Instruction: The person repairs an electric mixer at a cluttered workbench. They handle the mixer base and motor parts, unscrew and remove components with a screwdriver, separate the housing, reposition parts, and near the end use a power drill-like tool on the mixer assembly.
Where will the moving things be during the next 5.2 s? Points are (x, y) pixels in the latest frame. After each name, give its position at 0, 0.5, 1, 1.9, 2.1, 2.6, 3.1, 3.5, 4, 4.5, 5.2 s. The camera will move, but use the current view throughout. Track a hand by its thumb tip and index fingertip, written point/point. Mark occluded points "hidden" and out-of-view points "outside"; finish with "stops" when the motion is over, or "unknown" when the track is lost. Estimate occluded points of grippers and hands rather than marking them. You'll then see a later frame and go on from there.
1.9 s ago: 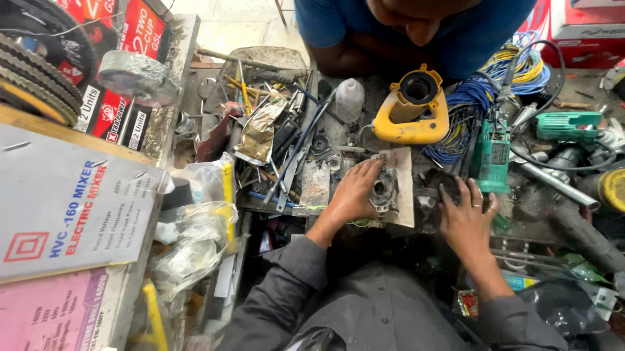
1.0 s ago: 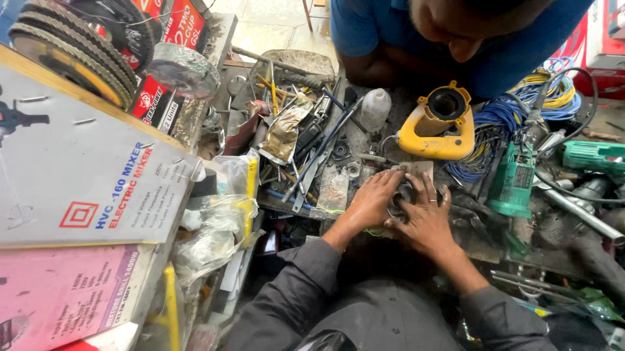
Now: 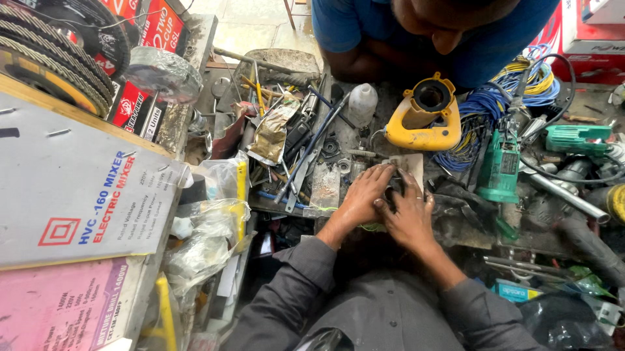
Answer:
metal gear housing with base plate: (395, 190) (396, 187) (397, 189) (396, 191) (396, 192) (397, 191) (398, 195) (402, 195) (421, 206) (420, 209) (414, 212)
black greasy rag: (461, 203) (461, 203) (461, 203) (461, 203) (461, 203) (461, 203) (461, 203) (468, 204) (496, 216) stops
left hand: (389, 207)/(392, 164) (390, 206)/(392, 164) (394, 213)/(393, 163) (394, 218)/(394, 166) (392, 219)/(393, 167) (392, 218)/(394, 167) (389, 223)/(393, 165) (393, 225)/(397, 166) (417, 238)/(418, 172) (415, 244)/(420, 177) (411, 245)/(412, 180)
right hand: (377, 202)/(390, 198) (377, 200)/(389, 193) (403, 197)/(399, 186) (395, 212)/(394, 196) (396, 213)/(395, 201) (401, 215)/(394, 195) (436, 205)/(444, 185) (452, 206)/(476, 200) (445, 200)/(434, 180) (448, 200)/(437, 183) (443, 201)/(427, 202)

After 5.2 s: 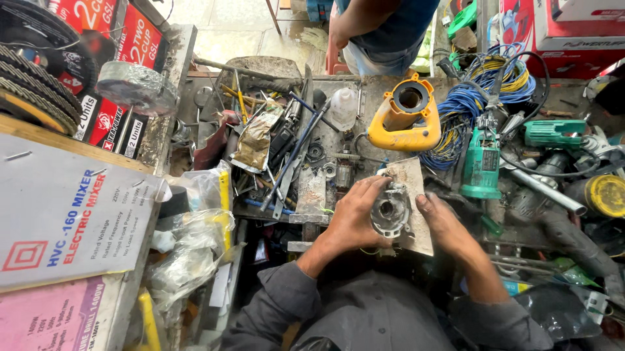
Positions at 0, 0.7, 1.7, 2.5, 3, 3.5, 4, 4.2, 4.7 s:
metal gear housing with base plate: (395, 210) (399, 200) (380, 189) stops
yellow motor housing with handle: (406, 117) (406, 117) (406, 117) (406, 117) (406, 117) (406, 101) (412, 116) stops
motor armature with fan disc: (344, 174) (344, 174) (335, 166) (341, 149) (366, 128) (435, 24) (441, 33) (440, 46) (432, 55)
black greasy rag: (463, 212) (463, 212) (442, 207) (457, 186) (475, 189) (455, 195) stops
left hand: (391, 242)/(387, 178) (392, 228)/(392, 172) (353, 176)/(342, 145) (354, 160)/(340, 122) (387, 148)/(363, 108) (460, 56)/outside (453, 70)/(444, 13) (446, 78)/(443, 24) (447, 86)/(429, 38)
right hand: (421, 197)/(408, 199) (416, 203)/(424, 199) (434, 220)/(441, 214) (454, 201)/(465, 200) (468, 200)/(479, 177) (422, 96)/(439, 87) (430, 93)/(434, 86) (431, 88)/(444, 76) (430, 93)/(434, 85)

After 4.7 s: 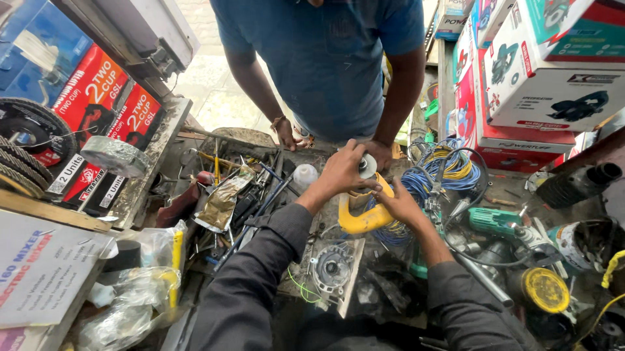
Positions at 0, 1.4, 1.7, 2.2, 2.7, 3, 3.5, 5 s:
yellow motor housing with handle: (366, 207) (373, 209) (373, 209) (373, 208) (375, 208) (372, 206) (375, 210) (352, 208)
motor armature with fan disc: (365, 167) (368, 174) (368, 176) (369, 176) (371, 174) (365, 173) (363, 179) (403, 227)
left hand: (378, 190)/(365, 153) (377, 198)/(366, 164) (368, 200)/(370, 164) (365, 199)/(375, 162) (378, 198)/(366, 163) (365, 192)/(367, 149) (365, 205)/(349, 180) (354, 204)/(349, 170)
right hand: (374, 191)/(381, 183) (379, 188)/(381, 177) (377, 189)/(381, 178) (377, 188)/(381, 175) (380, 187)/(385, 178) (380, 187)/(386, 167) (358, 196)/(358, 163) (392, 237)/(405, 211)

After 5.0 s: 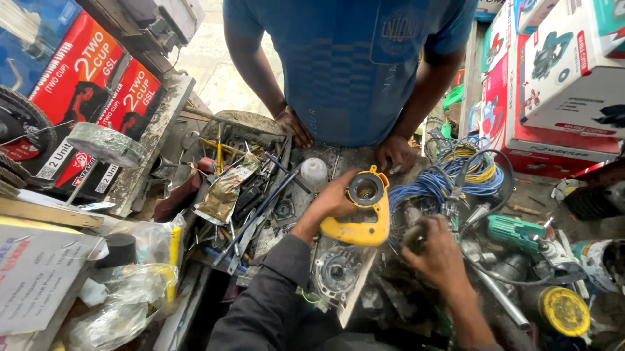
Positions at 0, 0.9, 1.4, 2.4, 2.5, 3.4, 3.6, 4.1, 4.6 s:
yellow motor housing with handle: (360, 208) (352, 209) (357, 217) (330, 209) (328, 209) (319, 214) (320, 212) (319, 211) (326, 217)
small blue screwdriver: hidden hidden hidden hidden hidden hidden hidden (401, 198) (383, 221)
left hand: (365, 207)/(362, 169) (337, 212)/(343, 180) (328, 238)/(340, 186) (323, 223)/(315, 192) (320, 222)/(311, 191) (307, 229)/(306, 193) (307, 227)/(307, 194) (310, 227)/(305, 194) (318, 235)/(313, 199)
right hand: (404, 247)/(421, 221) (372, 224)/(382, 186) (373, 238)/(400, 192) (369, 211)/(375, 193) (359, 235)/(355, 228) (362, 239)/(359, 235) (363, 238)/(363, 235) (405, 205)/(407, 196) (386, 220)/(393, 214)

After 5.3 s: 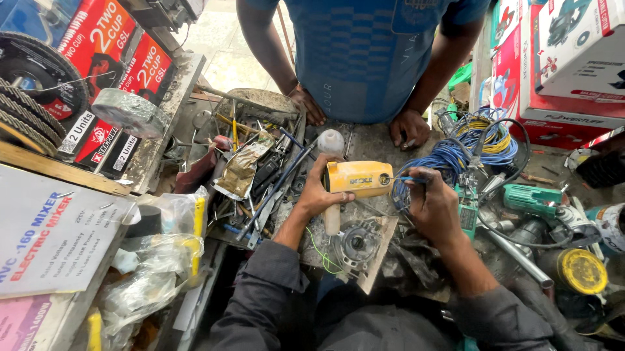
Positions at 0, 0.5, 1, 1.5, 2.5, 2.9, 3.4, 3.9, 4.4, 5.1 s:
yellow motor housing with handle: (357, 180) (357, 181) (359, 182) (358, 182) (364, 182) (366, 187) (374, 183) (386, 183) stops
small blue screwdriver: (410, 178) (418, 169) (418, 167) (416, 168) (429, 186) (416, 202) (431, 195) (448, 193) (445, 191) (411, 238)
left hand: (353, 197)/(342, 162) (353, 198)/(342, 163) (353, 200)/(343, 163) (352, 199)/(342, 163) (369, 189)/(351, 155) (390, 176)/(364, 149) (409, 170)/(377, 147) (414, 165)/(395, 140) (419, 207)/(420, 193) (318, 199)/(325, 190)
right hand: (412, 181)/(417, 173) (423, 166)/(426, 159) (422, 160)/(423, 155) (417, 162)/(417, 157) (436, 179)/(436, 174) (411, 208)/(410, 200) (427, 196)/(433, 185) (456, 188)/(462, 180) (458, 189)/(460, 181) (415, 246)/(419, 241)

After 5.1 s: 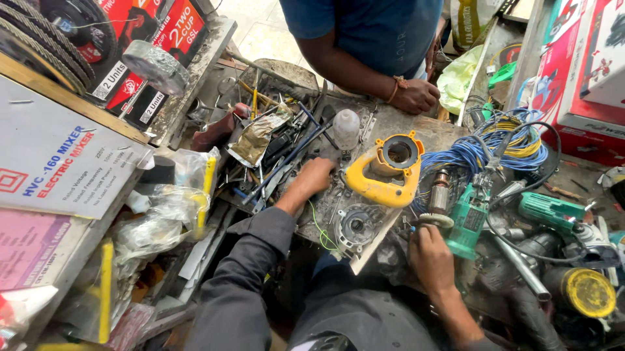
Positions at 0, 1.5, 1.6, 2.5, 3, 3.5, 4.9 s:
motor armature with fan disc: (438, 199) (450, 203) (449, 189) (377, 129) (373, 138) (378, 139) (392, 143)
left hand: (326, 177)/(334, 169) (375, 170)/(367, 148) (373, 169)/(366, 146) (375, 168)/(366, 151) (375, 170)/(367, 152) (375, 168)/(366, 152) (386, 146)/(379, 144)
right hand: (413, 237)/(418, 233) (435, 201)/(477, 187) (437, 190)/(479, 169) (384, 150)/(389, 123) (383, 164)/(380, 130) (384, 163)/(392, 129) (401, 156)/(410, 154)

